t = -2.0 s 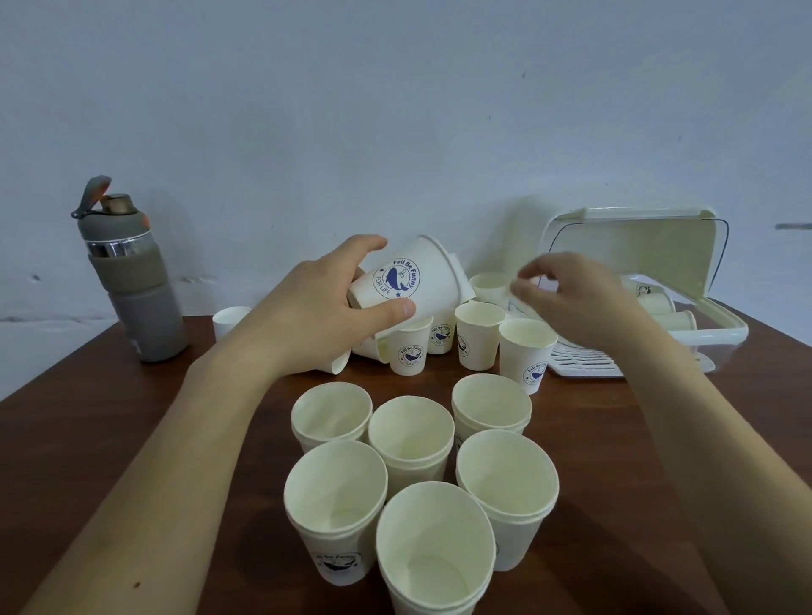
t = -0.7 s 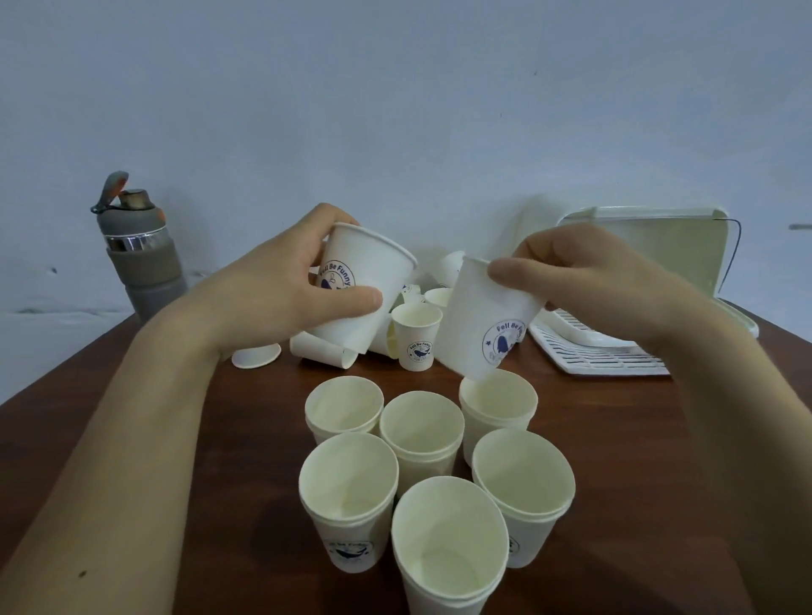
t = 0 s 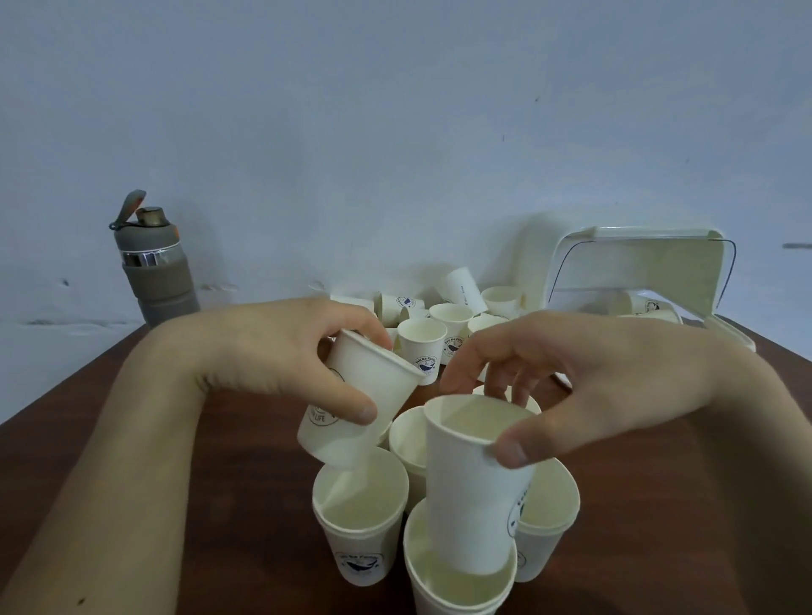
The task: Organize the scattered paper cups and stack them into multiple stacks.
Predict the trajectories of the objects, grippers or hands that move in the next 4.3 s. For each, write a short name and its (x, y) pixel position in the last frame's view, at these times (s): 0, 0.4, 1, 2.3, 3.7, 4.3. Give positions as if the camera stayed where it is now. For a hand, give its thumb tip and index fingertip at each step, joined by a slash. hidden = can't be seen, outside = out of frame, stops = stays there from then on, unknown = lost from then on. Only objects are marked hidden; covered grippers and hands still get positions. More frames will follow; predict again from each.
white paper cup with whale logo: (357, 399) (366, 414) (365, 452) (358, 500) stops
white paper cup with whale logo: (478, 482) (469, 489) (465, 473) (454, 532) stops
white paper cup with whale logo: (486, 326) (486, 326) (486, 326) (486, 326) (489, 348) (459, 342)
left hand: (375, 422)/(403, 351) (373, 429)/(409, 357) (382, 429)/(399, 379) (382, 343)/(377, 357) (403, 351)/(423, 347) (407, 341)/(420, 342)
right hand: (493, 454)/(442, 400) (485, 486)/(433, 412) (481, 476)/(434, 399) (437, 512)/(466, 497) (502, 354)/(487, 351) (491, 360)/(464, 355)

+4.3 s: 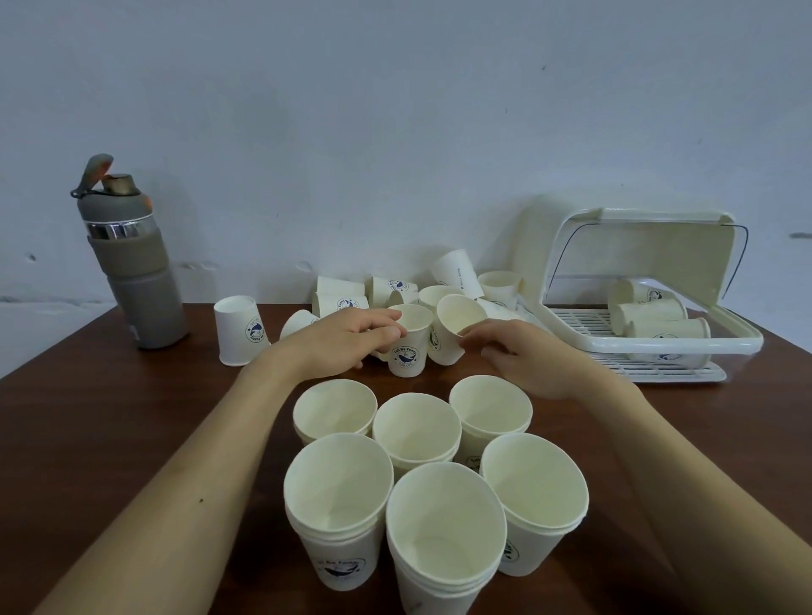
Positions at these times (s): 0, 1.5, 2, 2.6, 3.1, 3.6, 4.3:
white paper cup with whale logo: (407, 340) (411, 317) (419, 362) (344, 346) (334, 405) stops
white paper cup with whale logo: (454, 328) (574, 403) (521, 364) (502, 410) stops
white paper cup with whale logo: (365, 347) (365, 347) (365, 347) (365, 347) (365, 347) (272, 357) (346, 286)
left hand: (398, 326)/(412, 327) (404, 276)/(395, 287) (422, 313)/(409, 318) (369, 300)/(346, 303) (337, 302)/(332, 323) (285, 361)/(293, 363) (316, 261)/(319, 283)
right hand: (488, 348)/(459, 342) (522, 333)/(539, 352) (505, 319)/(514, 330) (496, 319)/(516, 344) (497, 319)/(519, 350) (497, 321)/(516, 351) (494, 318)/(506, 342)

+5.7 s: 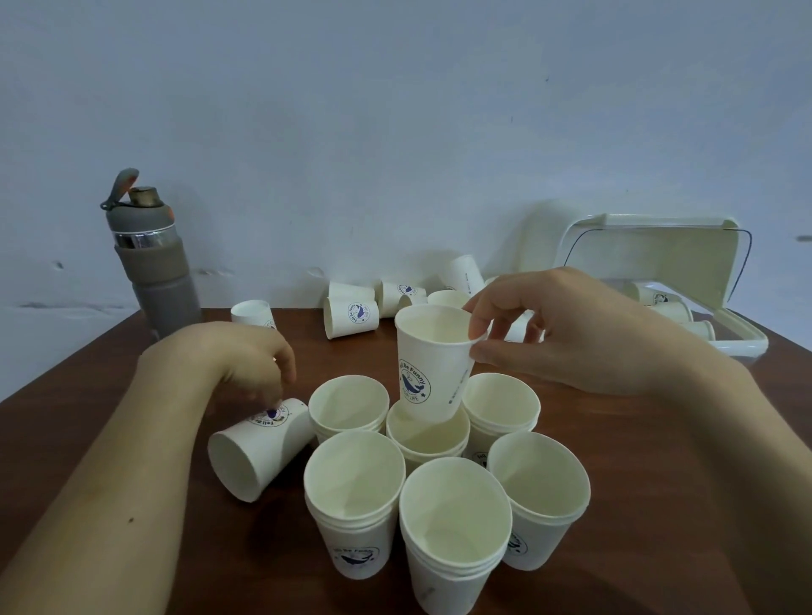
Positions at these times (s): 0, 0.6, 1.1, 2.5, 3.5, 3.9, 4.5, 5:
white paper cup with whale logo: (434, 363) (434, 365) (427, 406) (427, 422) stops
white paper cup with whale logo: (259, 449) (249, 443) (292, 322) (549, 412) (539, 486) stops
white paper cup with whale logo: (254, 316) (254, 316) (254, 316) (254, 316) (254, 316) (254, 316) (280, 329) (382, 307)
left hand: (271, 421)/(290, 391) (286, 424)/(287, 397) (317, 302)/(303, 267) (405, 282)/(412, 286) (335, 306)/(340, 304) (278, 347)/(260, 312) (282, 324)/(266, 331) (366, 298)/(358, 269)
right hand: (471, 344)/(475, 345) (470, 350)/(473, 346) (464, 386)/(459, 381) (547, 415)/(497, 343) (478, 337)/(463, 330) (482, 331)/(468, 335) (495, 318)/(484, 321) (506, 340)/(500, 312)

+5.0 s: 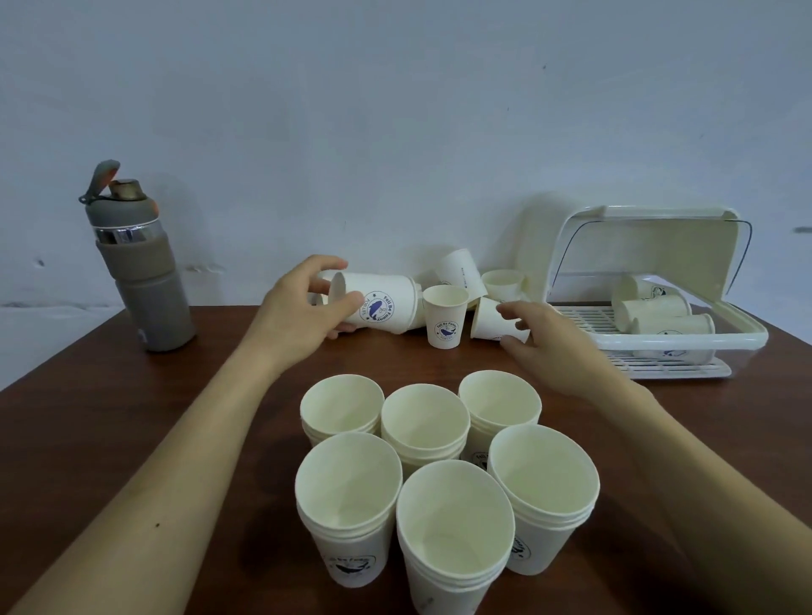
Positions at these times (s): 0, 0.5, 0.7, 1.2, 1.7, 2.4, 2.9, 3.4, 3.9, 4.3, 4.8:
white paper cup with whale logo: (377, 303) (380, 279) (360, 268) (353, 268) (361, 279) (366, 306) (350, 351) (351, 376) (342, 402) stops
white paper cup with whale logo: (444, 316) (444, 316) (444, 316) (445, 321) (466, 299) (511, 303) (496, 312) (494, 313) (500, 314) (535, 367) (509, 341)
left hand: (360, 294)/(351, 264) (379, 292)/(360, 269) (372, 268)/(352, 231) (376, 275)/(346, 220) (386, 266)/(354, 246) (384, 314)/(391, 239) (366, 370)/(387, 302) (363, 389)/(393, 317) (382, 330)/(382, 315) (395, 331)/(392, 319) (407, 335)/(406, 324)
right hand: (505, 336)/(498, 307) (430, 283)/(429, 296) (438, 270)/(425, 271) (468, 328)/(461, 333) (476, 272)/(503, 297) (500, 257)/(512, 270) (491, 268)/(497, 258) (487, 271)/(492, 264) (500, 273)/(494, 253) (537, 327)/(503, 308) (505, 330)/(490, 276)

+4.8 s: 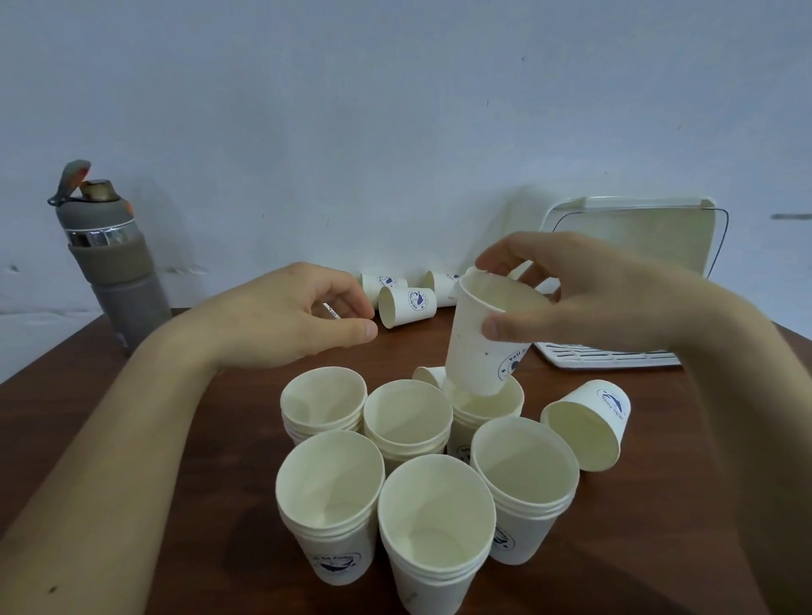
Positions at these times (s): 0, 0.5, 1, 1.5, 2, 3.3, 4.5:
white paper cup with whale logo: (492, 334) (483, 391) stops
white paper cup with whale logo: (586, 425) (586, 425) (530, 380) (485, 354) (487, 354) (503, 305) (493, 261)
white paper cup with whale logo: (431, 377) (431, 377) (431, 377) (431, 377) (431, 377) (380, 331) (438, 465)
left hand: (385, 331)/(386, 320) (389, 334)/(388, 326) (387, 330)/(389, 332) (357, 291)/(362, 337) (337, 299)/(379, 394) (378, 281)/(399, 276) (468, 477)/(490, 393)
right hand: (483, 323)/(469, 269) (472, 302)/(477, 321) (500, 377)/(528, 374) (465, 339)/(490, 361) (470, 344)/(489, 354) (523, 293)/(518, 307) (524, 263)/(546, 285)

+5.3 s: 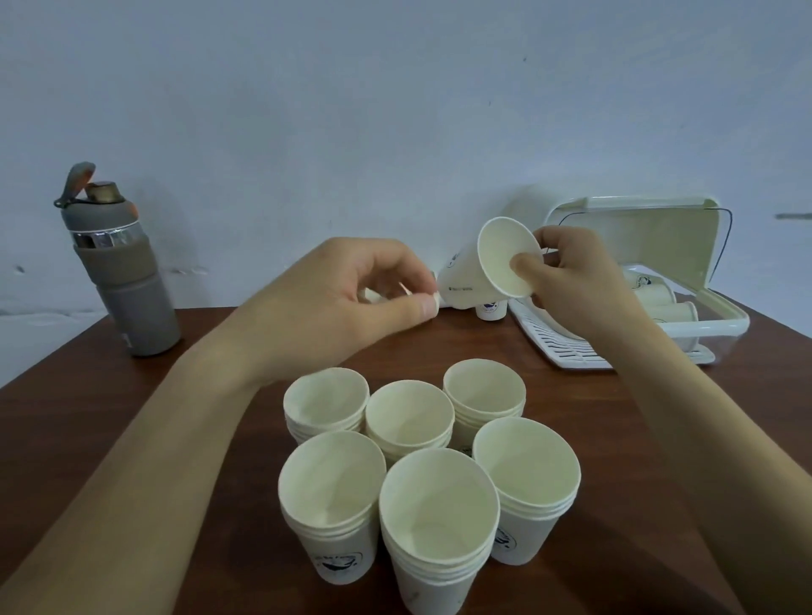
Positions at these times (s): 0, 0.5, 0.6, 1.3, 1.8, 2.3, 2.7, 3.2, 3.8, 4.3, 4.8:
white paper cup with whale logo: (488, 265) (439, 284) (434, 292) (411, 372) (410, 413) stops
white paper cup with whale logo: (327, 317) (327, 317) (327, 317) (327, 317) (327, 317) (327, 317) (327, 317) (327, 317) (265, 286) (289, 307) (220, 232)
white paper cup with whale logo: (409, 305) (409, 305) (409, 305) (409, 305) (409, 305) (409, 305) (409, 305) (409, 305) (398, 307) (419, 303) (431, 269)
left hand: (436, 305)/(438, 299) (437, 317)/(426, 252) (431, 320)/(415, 240) (419, 381)/(418, 323) (428, 357)/(409, 359) (356, 268)/(373, 308) (318, 282)/(332, 298) (312, 304)/(324, 306) (332, 309)/(336, 321) (330, 306)/(336, 305) (343, 235)/(330, 235)
right hand: (522, 258)/(513, 265) (483, 260)/(469, 286) (480, 251)/(464, 284) (447, 296)/(450, 333) (466, 288)/(463, 315) (482, 306)/(478, 329) (461, 318)/(439, 315) (411, 305)/(379, 295) (410, 319)/(397, 307) (427, 308)/(432, 288) (422, 246)/(430, 252)

